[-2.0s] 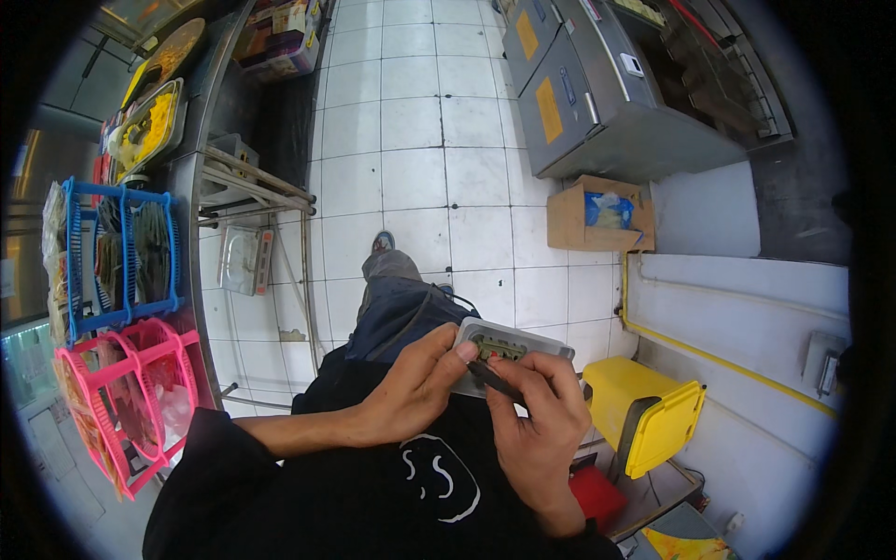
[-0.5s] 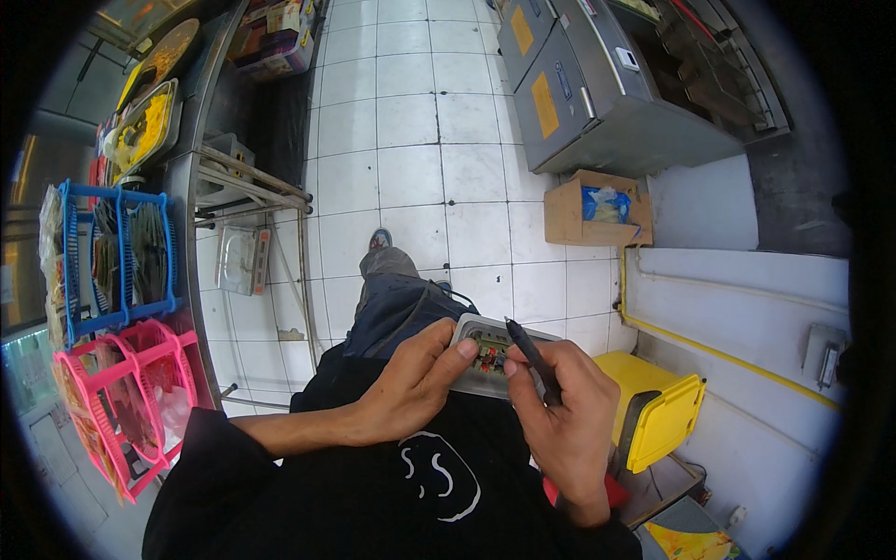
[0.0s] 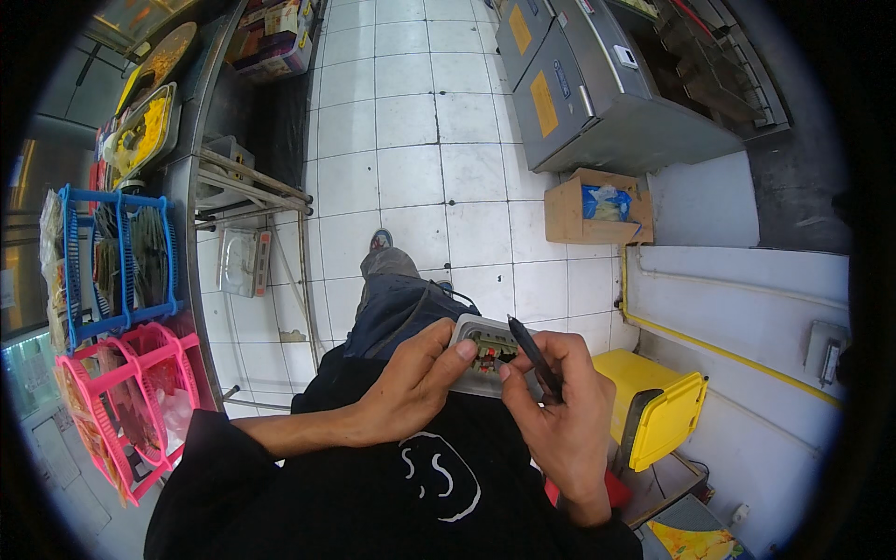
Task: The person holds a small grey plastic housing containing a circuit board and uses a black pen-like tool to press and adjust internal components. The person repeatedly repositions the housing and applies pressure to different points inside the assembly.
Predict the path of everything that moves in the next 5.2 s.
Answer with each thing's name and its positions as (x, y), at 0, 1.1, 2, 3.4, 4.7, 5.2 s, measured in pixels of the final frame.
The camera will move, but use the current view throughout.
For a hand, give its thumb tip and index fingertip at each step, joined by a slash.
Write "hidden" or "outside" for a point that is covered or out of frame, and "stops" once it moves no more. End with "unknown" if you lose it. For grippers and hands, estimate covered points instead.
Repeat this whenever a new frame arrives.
grey plastic housing with circuit board: (505, 358) (505, 357) (505, 356) (504, 359) (507, 371) (511, 375)
black pen-like tool: (535, 358) (565, 347) (554, 355) (538, 361) (587, 331) (590, 321)
left hand: (469, 339)/(466, 360) (473, 355)/(478, 347) (476, 345)/(482, 345) (475, 362)/(484, 344) (481, 371)/(486, 359) (483, 378)/(482, 368)
right hand: (508, 370)/(529, 346) (515, 366)/(549, 346) (505, 366)/(538, 356) (501, 367)/(532, 356) (510, 386)/(571, 316) (498, 389)/(554, 318)

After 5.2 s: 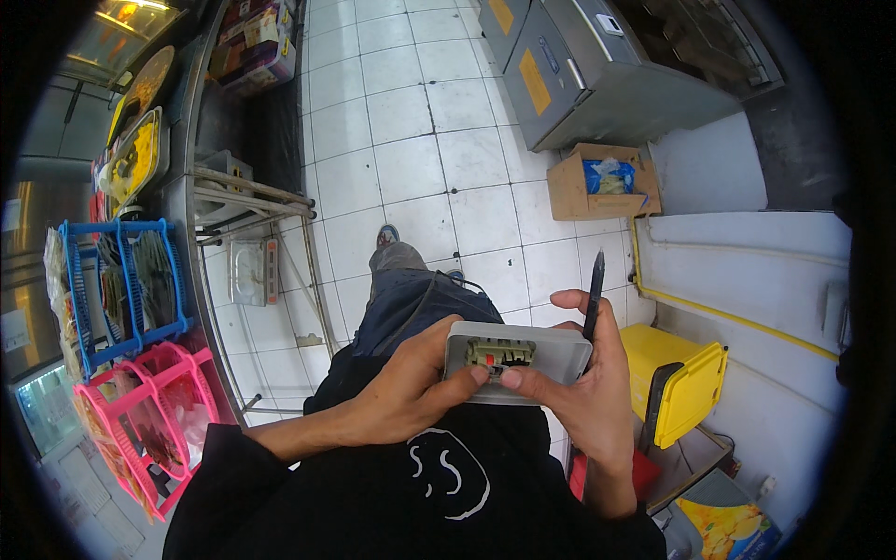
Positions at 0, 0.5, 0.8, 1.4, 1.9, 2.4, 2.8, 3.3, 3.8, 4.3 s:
grey plastic housing with circuit board: (515, 364) (519, 367) (521, 367) (519, 365) (521, 362) (514, 360) (509, 356) (504, 343) (515, 339) (507, 321)
black pen-like tool: (594, 301) (594, 301) (595, 300) (580, 294) (578, 293) (588, 296) (607, 333) (428, 408) (451, 410) (443, 405)
left hand: (485, 369)/(485, 359) (489, 370)/(491, 359) (493, 370)/(501, 358) (462, 348)/(495, 345) (479, 336)/(505, 347) (479, 333)/(496, 348) (475, 327)/(493, 339) (471, 317)/(492, 326) (483, 319)/(499, 321) (472, 303)/(491, 301)
right hand: (502, 379)/(555, 300) (504, 382)/(555, 306) (505, 384)/(557, 304) (505, 375)/(550, 301) (506, 371)/(548, 300) (504, 367)/(570, 288) (503, 367)/(586, 303) (476, 401)/(467, 377) (486, 390)/(477, 364) (481, 378)/(482, 354)

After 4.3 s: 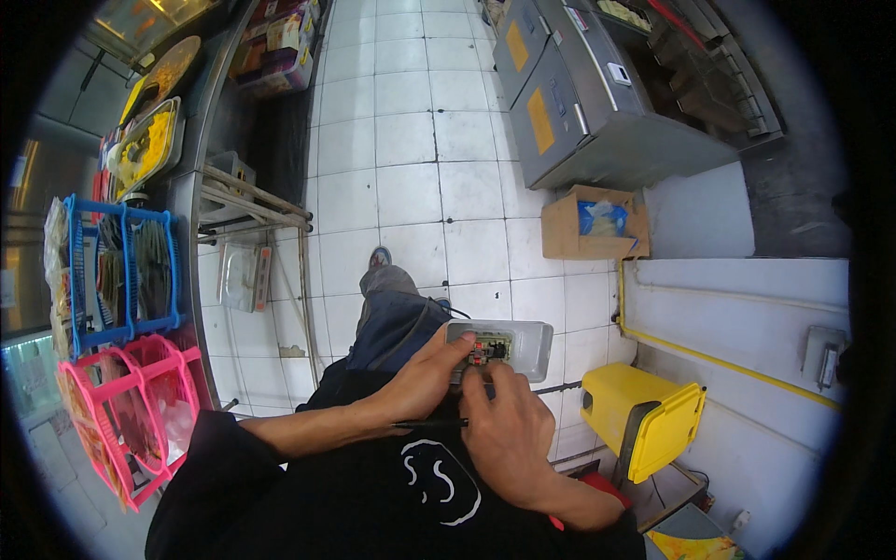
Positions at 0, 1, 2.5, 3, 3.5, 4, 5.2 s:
grey plastic housing with circuit board: (498, 351) (488, 314) (485, 317) (488, 322) (482, 323) (490, 327) (492, 331)
black pen-like tool: (434, 424) (415, 394) (494, 327) (514, 310) (511, 325) (502, 312) (500, 331)
left hand: (467, 332)/(484, 332) (452, 311)/(464, 312) (451, 314)/(461, 306) (457, 322)/(466, 318) (445, 313)/(466, 314) (455, 319)/(469, 319) (451, 321)/(482, 331)
right hand: (471, 402)/(473, 380) (450, 381)/(458, 359) (476, 344)/(512, 335) (483, 341)/(517, 325) (504, 343)/(510, 332) (488, 340)/(499, 331) (471, 344)/(484, 337)

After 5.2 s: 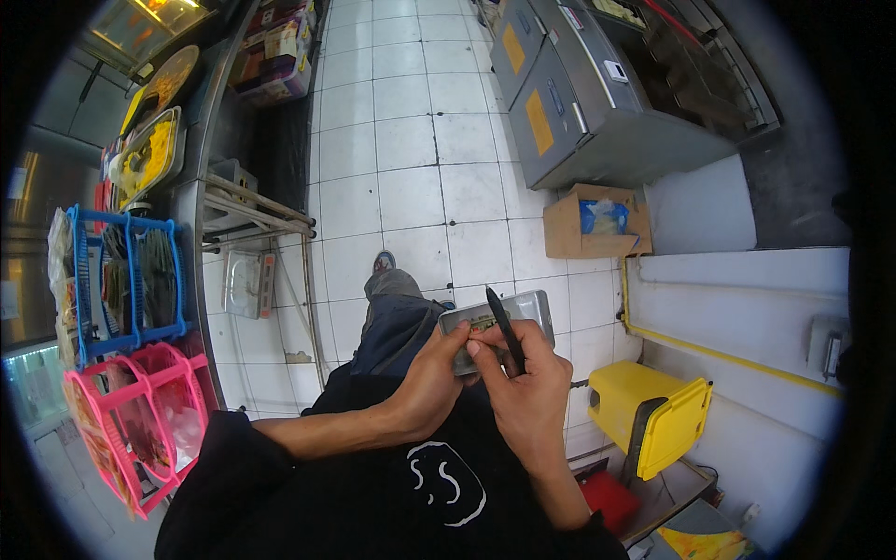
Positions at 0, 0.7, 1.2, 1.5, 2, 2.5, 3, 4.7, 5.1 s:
black pen-like tool: (505, 330) (502, 333) (587, 327) (519, 324) (518, 321) (532, 325) (506, 332) (495, 331) (498, 333)
left hand: (457, 322)/(488, 331) (453, 321)/(480, 323) (453, 320)/(477, 321) (456, 323)/(478, 322) (454, 325)/(474, 324) stops
right hand: (477, 344)/(490, 337) (480, 345)/(492, 332) (554, 337)/(561, 328) (519, 346)/(532, 328) (511, 342)/(523, 330) (513, 345)/(523, 338) (495, 351)/(504, 344) stops

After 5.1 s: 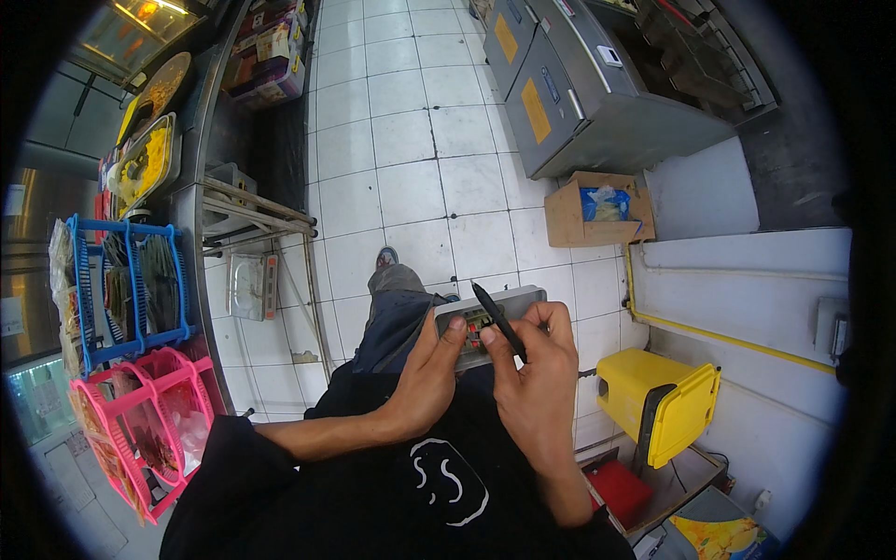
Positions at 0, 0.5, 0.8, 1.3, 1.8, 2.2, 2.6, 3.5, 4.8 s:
grey plastic housing with circuit board: (491, 326) (501, 334) (513, 354) (513, 354) (518, 361) (516, 360) (516, 362) (513, 364) (512, 354)
black pen-like tool: (500, 321) (553, 308) (576, 317) (577, 325) (585, 328) (585, 329) (586, 338) (584, 335) (528, 379)
left hand: (452, 317)/(472, 318) (481, 341)/(483, 322) (490, 360)/(489, 338) (487, 357)/(491, 340) (498, 366)/(495, 343) (491, 364)/(494, 342) (491, 364)/(496, 344) (481, 367)/(496, 344) (484, 362)/(495, 343)
right hand: (492, 336)/(501, 335) (503, 339)/(550, 309) (503, 362)/(560, 307) (507, 363)/(543, 317) (512, 364)/(538, 318) (508, 362)/(531, 321) (507, 376)/(537, 325) (509, 363)/(536, 324) (505, 371)/(514, 358)

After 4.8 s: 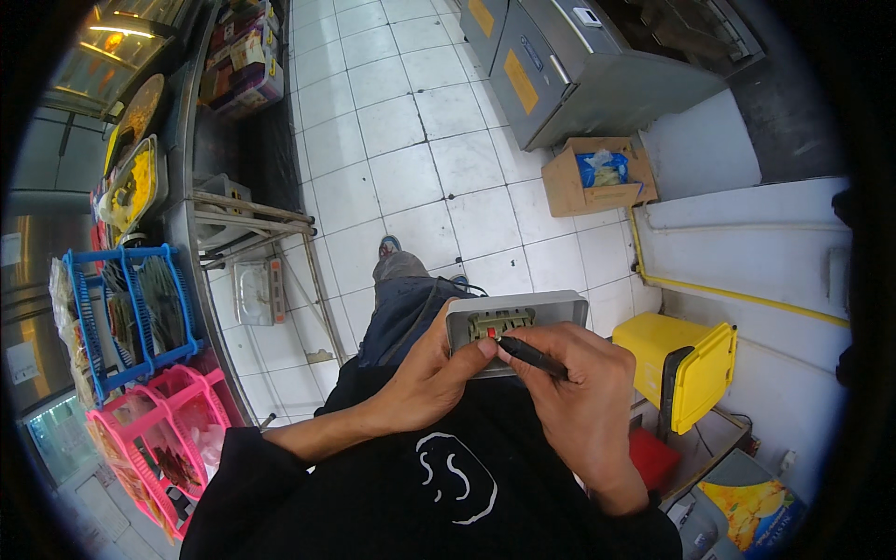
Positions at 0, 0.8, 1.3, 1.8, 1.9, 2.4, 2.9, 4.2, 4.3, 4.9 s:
grey plastic housing with circuit board: (515, 332) (519, 343) (515, 348) (514, 352) (512, 354) (509, 363) (512, 363) (509, 380) stops
black pen-like tool: (533, 357) (572, 263) (556, 277) (554, 287) (552, 289) (541, 304) (568, 297) (540, 334) stops
left hand: (486, 343)/(497, 321) (492, 349)/(494, 329) (490, 355)/(487, 333) (491, 356)/(491, 339) (491, 355)/(491, 340) (484, 367)/(491, 348) (486, 361)/(496, 349) (487, 373)/(494, 362) (489, 371)/(498, 359) (487, 365)/(494, 357)
right hand: (508, 351)/(517, 336) (513, 358)/(539, 277) (507, 358)/(528, 305) (505, 357)/(532, 317) (503, 360)/(529, 317) (500, 372)/(519, 333) (516, 366)/(550, 309) (504, 396)/(536, 328) (501, 395)/(534, 331) (502, 388)/(524, 334)

